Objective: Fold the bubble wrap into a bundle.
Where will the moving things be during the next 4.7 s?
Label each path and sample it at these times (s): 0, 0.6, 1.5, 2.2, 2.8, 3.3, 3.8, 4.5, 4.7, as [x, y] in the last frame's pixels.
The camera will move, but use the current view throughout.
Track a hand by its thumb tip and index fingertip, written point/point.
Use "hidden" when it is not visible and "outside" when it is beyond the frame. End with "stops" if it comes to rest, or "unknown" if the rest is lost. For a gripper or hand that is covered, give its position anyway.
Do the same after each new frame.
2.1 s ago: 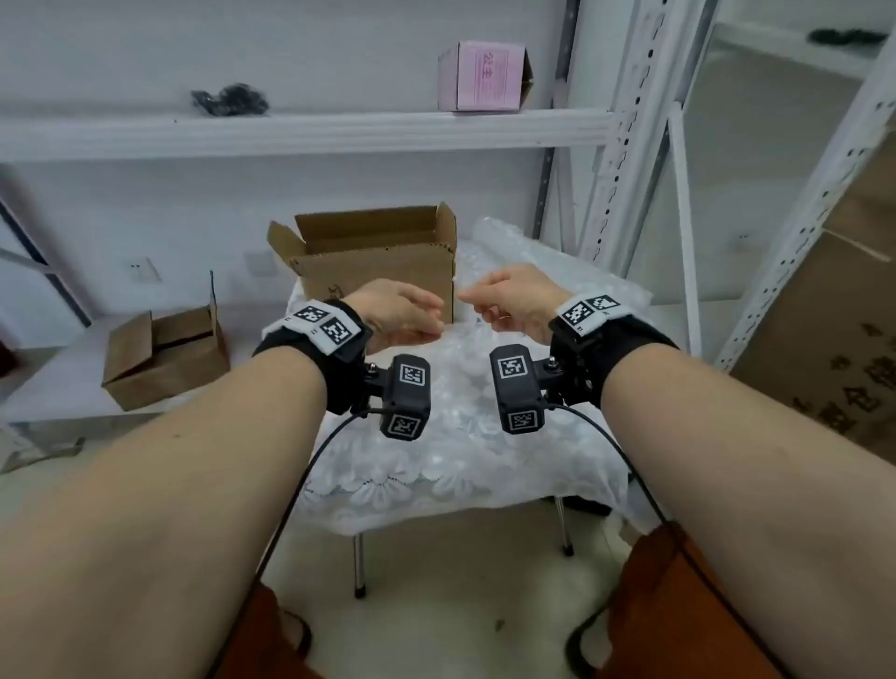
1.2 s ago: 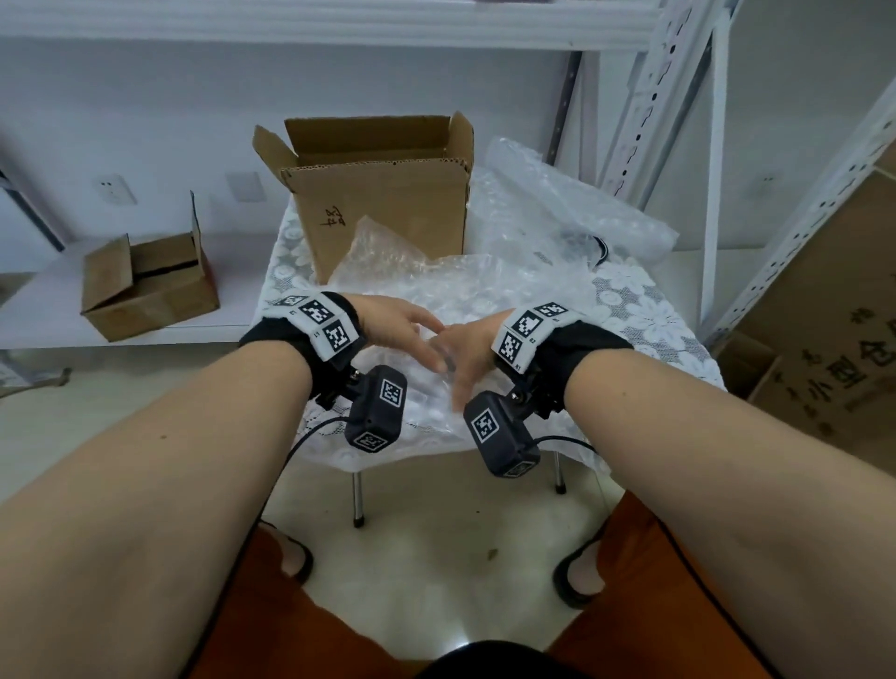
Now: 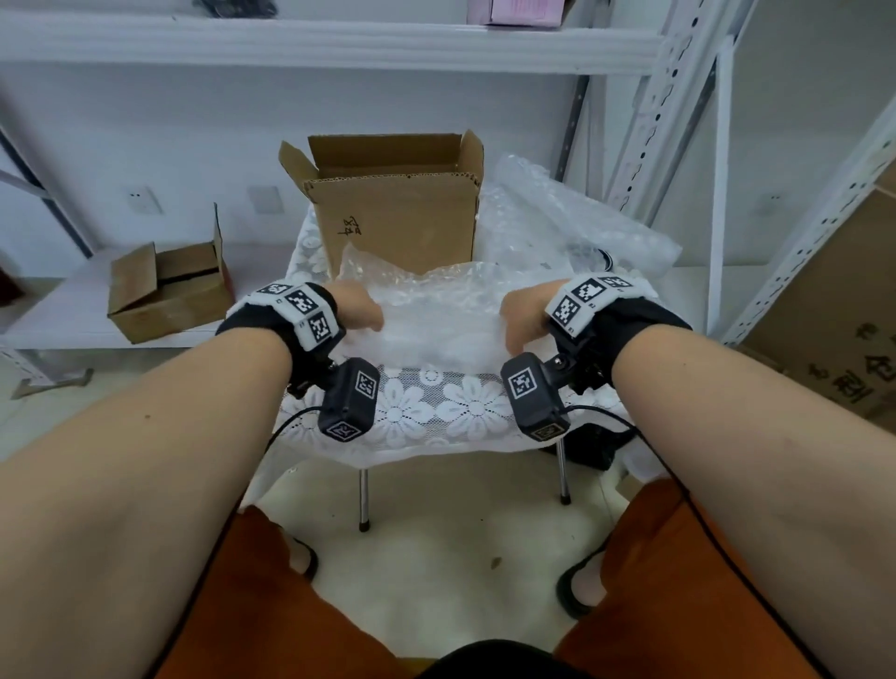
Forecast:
clear bubble wrap sheet: [441, 316] [443, 310] [462, 324] [450, 339] [444, 336] [446, 328] [442, 339] [447, 329] [439, 332]
left hand: [377, 327]/[363, 324] [362, 323]/[342, 326] [448, 346]/[441, 306] [409, 353]/[404, 313] [445, 397]/[444, 332] [392, 346]/[401, 348] [385, 326]/[350, 316] [439, 327]/[433, 301] [438, 338]/[428, 308]
right hand: [517, 350]/[521, 346] [559, 308]/[554, 314] [520, 331]/[543, 329] [508, 325]/[485, 304] [445, 379]/[453, 329] [501, 324]/[497, 334] [518, 322]/[522, 328] [458, 312]/[452, 305] [439, 333]/[441, 317]

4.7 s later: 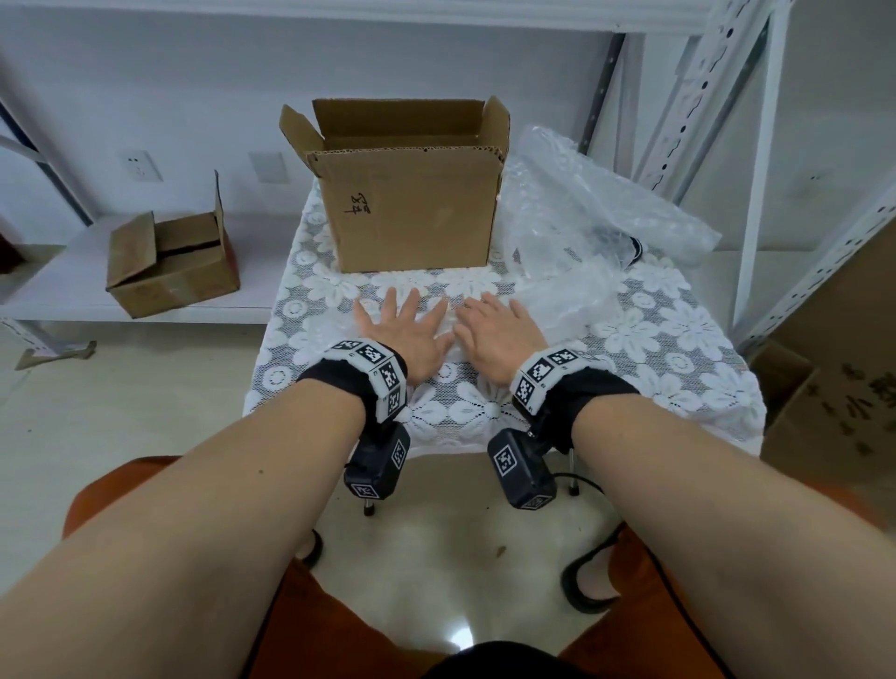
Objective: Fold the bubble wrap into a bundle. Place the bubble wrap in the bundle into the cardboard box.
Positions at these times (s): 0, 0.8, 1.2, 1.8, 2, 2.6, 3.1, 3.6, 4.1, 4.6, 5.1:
clear bubble wrap sheet: [455, 325] [465, 334] [452, 335] [444, 258] [433, 259] [424, 264] [442, 244] [452, 259] [450, 251] [441, 154] [385, 63]
left hand: [452, 330]/[442, 296] [436, 334]/[391, 302] [434, 374]/[433, 305] [420, 257]/[426, 245] [433, 258]/[461, 275] [423, 242]/[469, 283] [458, 281]/[446, 263] [420, 275]/[419, 288] [458, 237]/[480, 265] [431, 178]/[424, 200] [373, 96]/[366, 81]
right hand: [453, 325]/[456, 306] [508, 321]/[532, 297] [454, 353]/[464, 309] [489, 300]/[466, 260] [456, 313]/[448, 256] [494, 300]/[464, 254] [511, 251]/[496, 244] [505, 276]/[491, 271] [483, 289]/[478, 275] [481, 176]/[478, 153] [401, 37]/[405, 66]

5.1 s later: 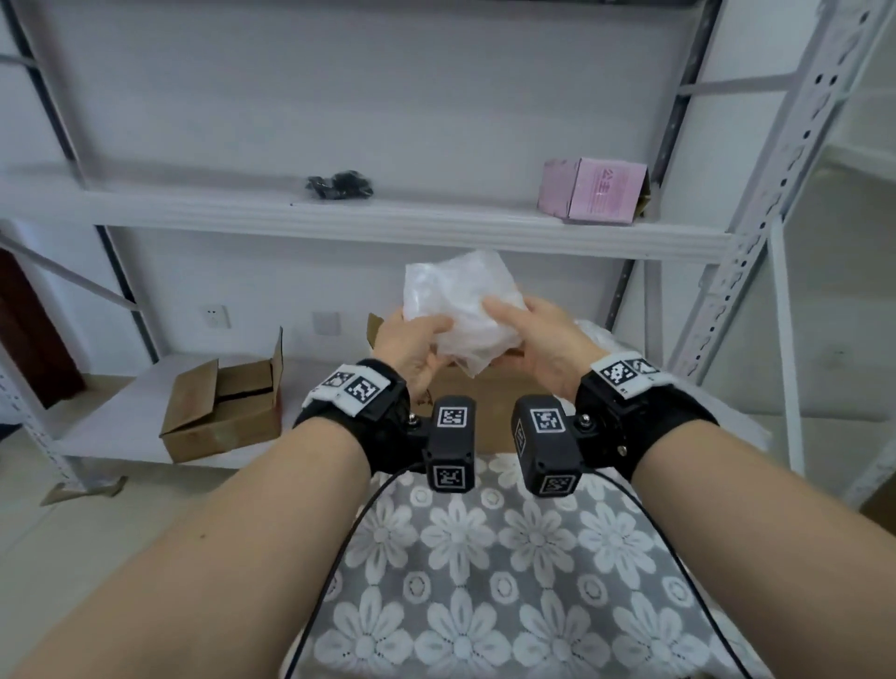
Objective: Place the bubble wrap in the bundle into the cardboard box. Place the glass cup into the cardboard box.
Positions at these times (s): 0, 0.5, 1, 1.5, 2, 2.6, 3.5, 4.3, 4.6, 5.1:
clear bubble wrap sheet: [465, 305] [464, 317] [451, 332] [447, 326] [442, 324] [435, 318] [450, 365] hidden hidden hidden
amber glass cup: hidden hidden hidden hidden hidden [516, 313] [496, 321] [476, 359] [468, 361] [461, 368]
left hand: [453, 329]/[445, 311] [459, 331]/[447, 313] [441, 347]/[437, 331] [424, 337]/[424, 330] [422, 338]/[424, 328] [406, 330]/[405, 325] [457, 356]/[436, 354] [455, 375]/[441, 388] [448, 373]/[442, 390] [454, 365]/[450, 369]
right hand: [484, 296]/[480, 306] [480, 319]/[484, 316] [481, 328]/[480, 329] [479, 375]/[478, 383] [469, 385]/[485, 390] [507, 306]/[525, 314] [497, 308]/[514, 319] [470, 361]/[490, 369] [467, 369]/[482, 376] [464, 366]/[487, 392]

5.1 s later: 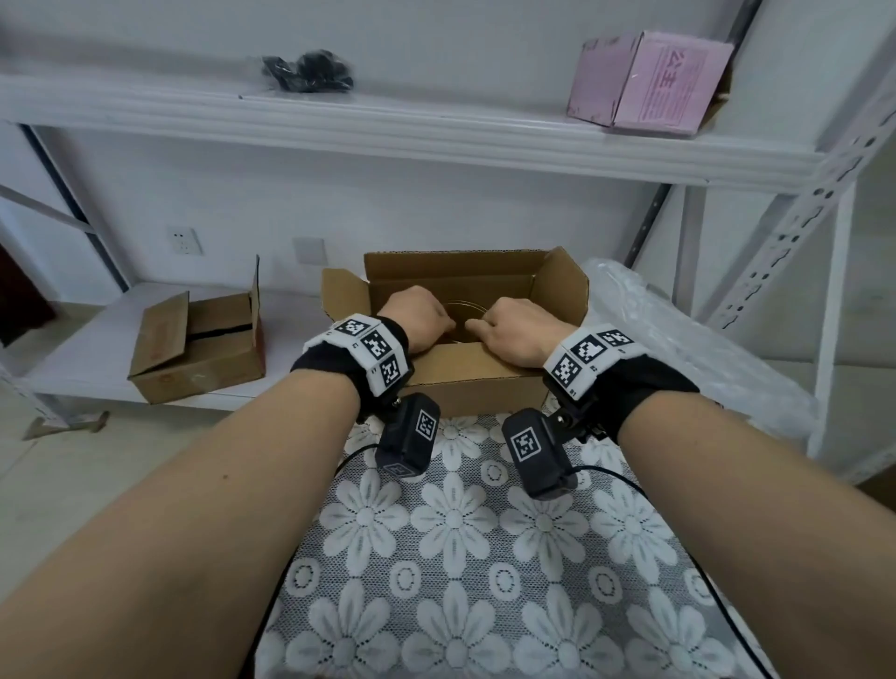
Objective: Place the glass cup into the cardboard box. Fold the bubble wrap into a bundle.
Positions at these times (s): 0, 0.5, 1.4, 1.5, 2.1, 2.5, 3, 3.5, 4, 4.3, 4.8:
clear bubble wrap sheet: [697, 350] [697, 350] [697, 350] [697, 350] [697, 350] [701, 350] [646, 348] [610, 386] [583, 418] [575, 433] [592, 429]
amber glass cup: [463, 322] [461, 321] hidden hidden [485, 320] [485, 320] [485, 320] hidden hidden hidden hidden
left hand: [455, 317]/[450, 320] [456, 327]/[430, 308] [505, 276]/[519, 285] [535, 275]/[548, 284] [623, 388]/[627, 389] [618, 416]/[611, 423] [655, 399]/[633, 433] [571, 442]/[592, 445] [522, 464]/[520, 454] [496, 467]/[518, 468] [452, 526]/[510, 487]
right hand: [467, 320]/[495, 354] [480, 312]/[478, 317] [571, 287]/[557, 280] [609, 292]/[592, 283] [697, 404]/[684, 401] [672, 418]/[671, 387] [647, 402]/[635, 383] [610, 456]/[597, 433] [602, 503]/[611, 458] [634, 500]/[611, 470] [654, 503]/[640, 481]

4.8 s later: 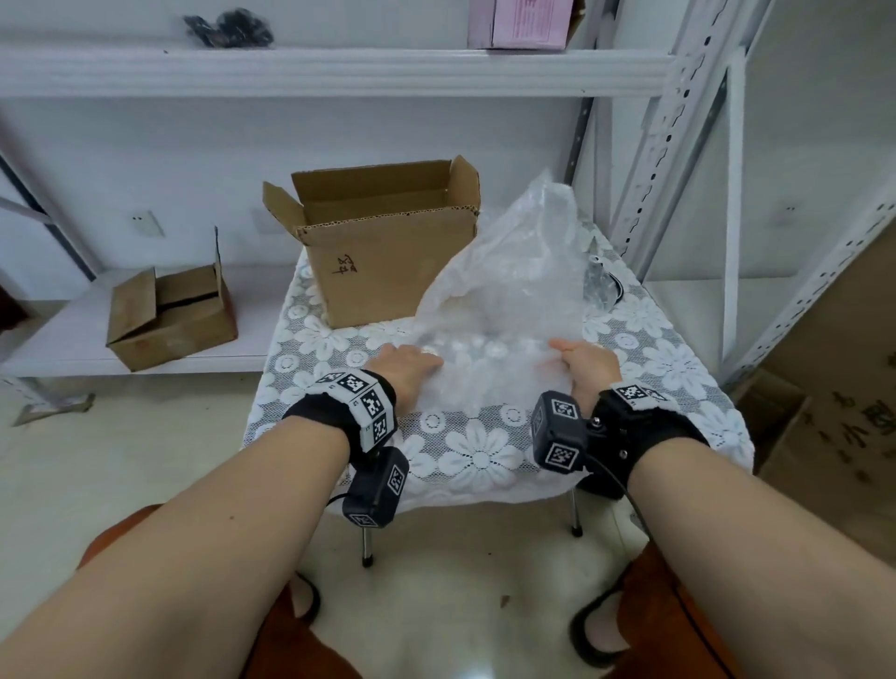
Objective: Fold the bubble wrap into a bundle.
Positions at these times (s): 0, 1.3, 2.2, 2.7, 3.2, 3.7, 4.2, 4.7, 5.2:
clear bubble wrap sheet: [504, 308] [498, 303] [492, 337] [492, 336] [485, 335] [490, 332] [481, 336] [480, 367] [499, 377]
left hand: [388, 387]/[439, 361] [474, 361]/[446, 363] [404, 366]/[400, 331] [497, 418]/[471, 360] [431, 406]/[450, 373] [420, 363]/[433, 366] [391, 307]/[376, 314] [396, 336]/[367, 337] [488, 382]/[481, 341]
right hand: [555, 357]/[546, 344] [571, 338]/[562, 345] [565, 350]/[580, 367] [575, 360]/[574, 314] [492, 381]/[501, 352] [534, 396]/[519, 346] [567, 324]/[575, 335] [578, 333]/[578, 348] [576, 351]/[582, 325]

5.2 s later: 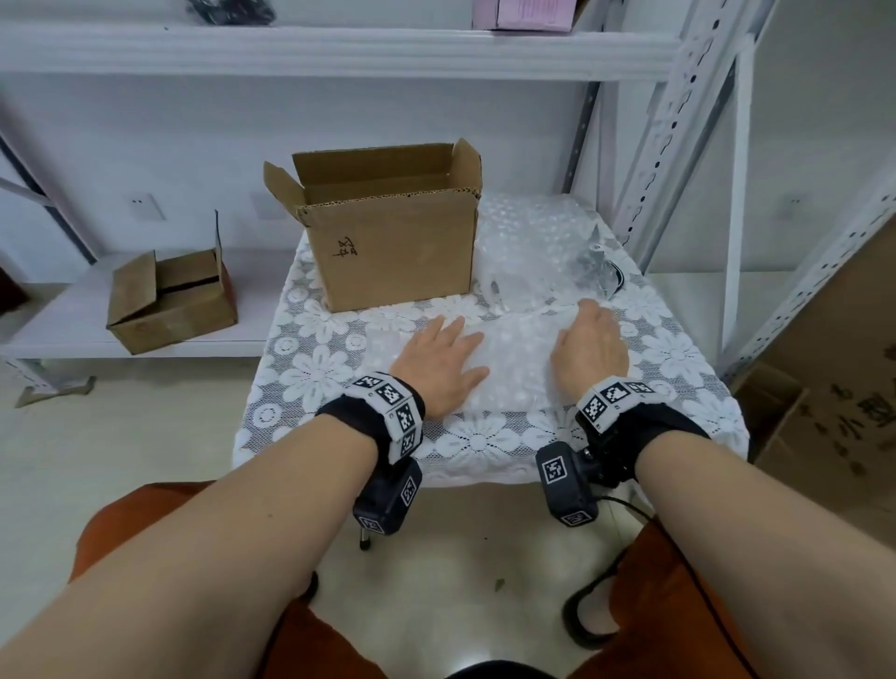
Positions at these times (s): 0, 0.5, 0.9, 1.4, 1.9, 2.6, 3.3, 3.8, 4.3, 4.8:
clear bubble wrap sheet: [497, 360] [478, 375] [490, 377] [505, 372] [473, 371] [441, 380] [434, 375] [464, 353] [457, 350] [451, 341]
left hand: [486, 366]/[480, 326] [488, 383]/[473, 338] [490, 388]/[470, 341] [490, 388]/[498, 345] [504, 400]/[493, 355] [443, 374]/[394, 323] [420, 361]/[396, 362] [433, 345]/[425, 346] [468, 317]/[451, 332] [457, 336]/[454, 338]
right hand: [574, 337]/[582, 312] [486, 358]/[498, 330] [519, 352]/[543, 330] [535, 360]/[580, 349] [480, 352]/[481, 333] [450, 361]/[455, 327] [473, 334]/[470, 306] [495, 341]/[517, 334] [484, 317]/[476, 305] [448, 332]/[469, 327]

